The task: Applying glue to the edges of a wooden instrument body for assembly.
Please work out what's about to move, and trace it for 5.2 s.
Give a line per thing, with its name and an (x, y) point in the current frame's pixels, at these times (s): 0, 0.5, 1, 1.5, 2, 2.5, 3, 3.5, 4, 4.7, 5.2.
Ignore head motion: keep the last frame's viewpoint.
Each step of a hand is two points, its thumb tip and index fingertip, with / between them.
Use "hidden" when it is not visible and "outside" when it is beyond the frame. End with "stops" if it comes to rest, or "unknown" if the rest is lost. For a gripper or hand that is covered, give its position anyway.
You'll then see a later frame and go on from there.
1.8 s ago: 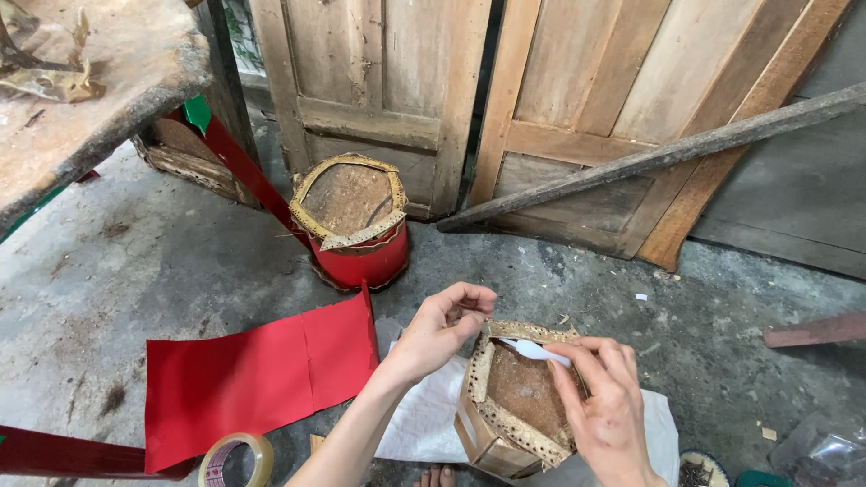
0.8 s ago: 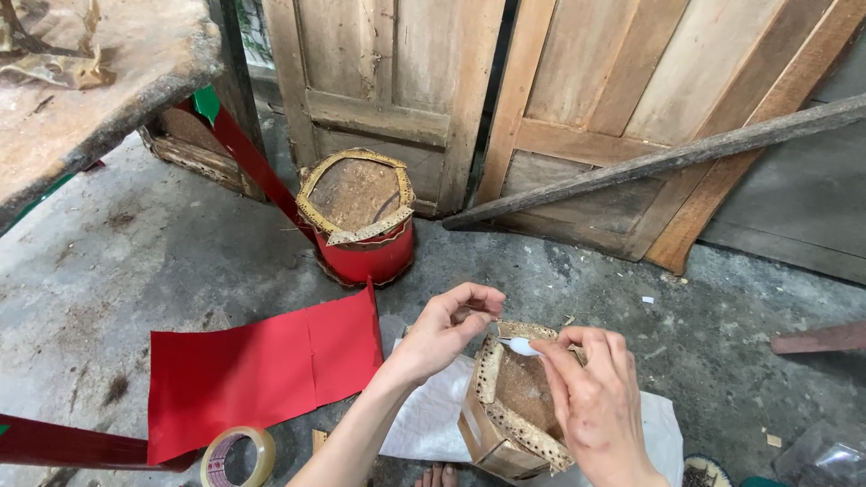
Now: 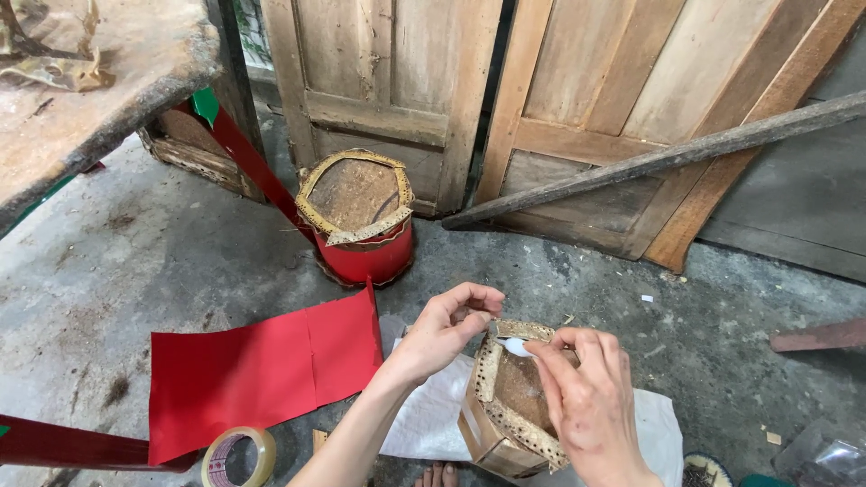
small white glue bottle: (517, 346) (521, 350) (522, 346) (526, 351) (570, 358) (594, 361) (599, 361) (606, 343) (531, 344) (522, 343) (518, 340)
left hand: (486, 315)/(502, 301) (485, 317)/(501, 302) (485, 317)/(501, 302) (484, 317)/(500, 302) (485, 337)/(488, 310) (504, 381)/(487, 324) (487, 358)/(486, 320) (482, 361)/(478, 334) stops
right hand: (538, 365)/(532, 342) (543, 367)/(536, 345) (543, 365)/(536, 343) (546, 371)/(543, 349) (591, 377)/(590, 359) (613, 380)/(614, 362) (615, 379)/(616, 363) (600, 367)/(600, 329) (528, 359)/(514, 340) (518, 360)/(509, 342) (514, 357)/(510, 337)

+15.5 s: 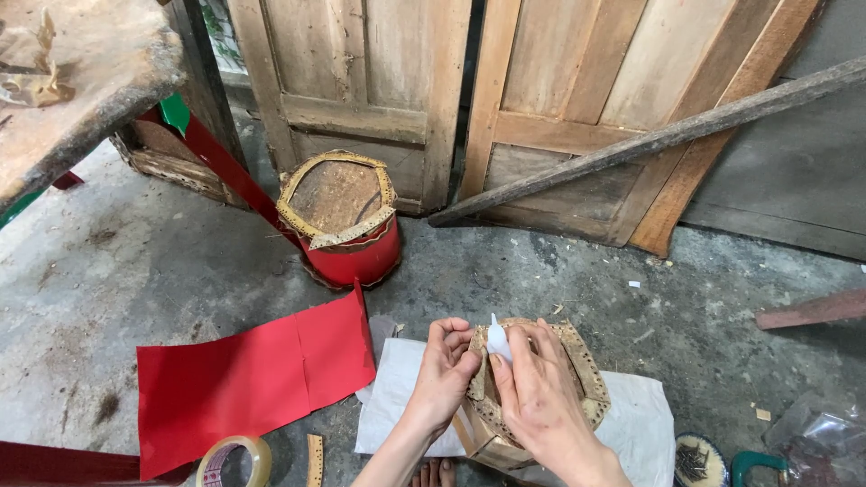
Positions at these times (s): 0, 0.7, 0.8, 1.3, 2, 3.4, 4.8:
small white glue bottle: (497, 340) (495, 342) (495, 342) (521, 329) (504, 340) (502, 340) (673, 411)
left hand: (477, 354)/(467, 328) (476, 354)/(467, 327) (476, 354)/(468, 328) (478, 355)/(468, 330) (477, 357)/(468, 329) (478, 358)/(470, 329) (443, 381)/(432, 350)
right hand: (495, 358)/(502, 351) (494, 359)/(499, 351) (494, 360)/(501, 351) (513, 344)/(507, 343) (499, 358)/(503, 341) (499, 357)/(509, 360) (653, 417)/(642, 417)

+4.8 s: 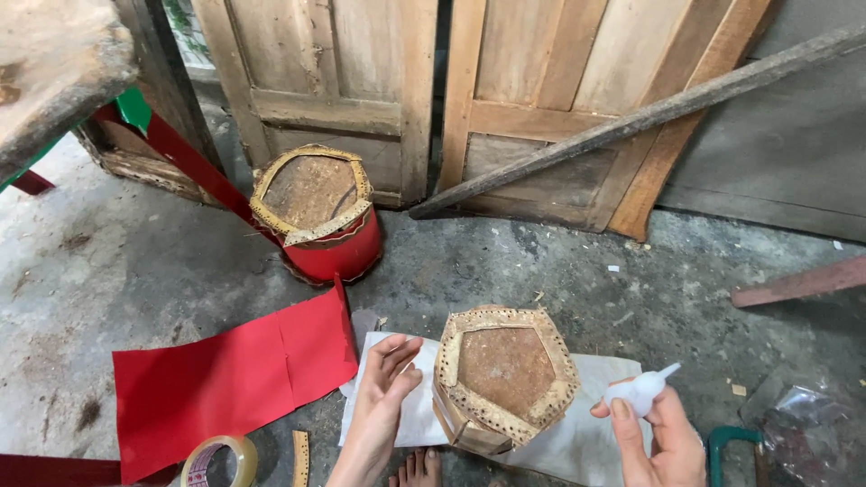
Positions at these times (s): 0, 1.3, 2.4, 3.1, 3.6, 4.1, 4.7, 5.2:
small white glue bottle: (639, 391) (707, 483) (654, 471) (627, 470) (645, 464) (607, 448) (615, 409) (599, 407)
left hand: (417, 372)/(406, 342) outside/(467, 475) (527, 449)/(531, 413) (527, 458)/(535, 417) (508, 441)/(499, 373) (437, 336)/(434, 308) (452, 338)/(453, 316) (448, 337)/(456, 318)
right hand: (619, 397)/(610, 398) outside/(711, 476) outside/(654, 465) (636, 485)/(631, 467) (640, 485)/(646, 459) (593, 463)/(589, 452) (601, 423)/(596, 390) (586, 418)/(584, 391)

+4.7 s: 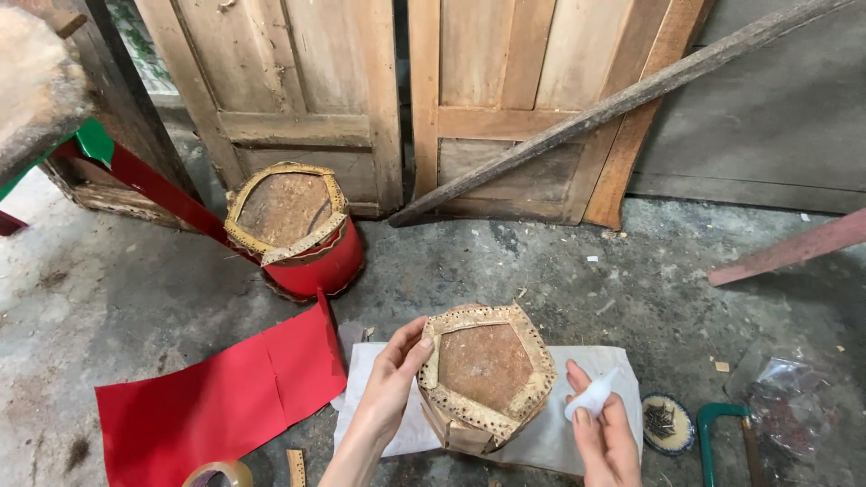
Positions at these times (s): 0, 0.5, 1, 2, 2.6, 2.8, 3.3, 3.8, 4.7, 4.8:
left hand: (429, 341)/(430, 319) (425, 341)/(433, 321) (429, 342)/(434, 325) (429, 416)/(399, 339) (431, 403)/(400, 332) (431, 404)/(400, 333) (404, 334)/(412, 311) (398, 309)/(428, 310) (511, 288)/(482, 310) (514, 287)/(494, 305)

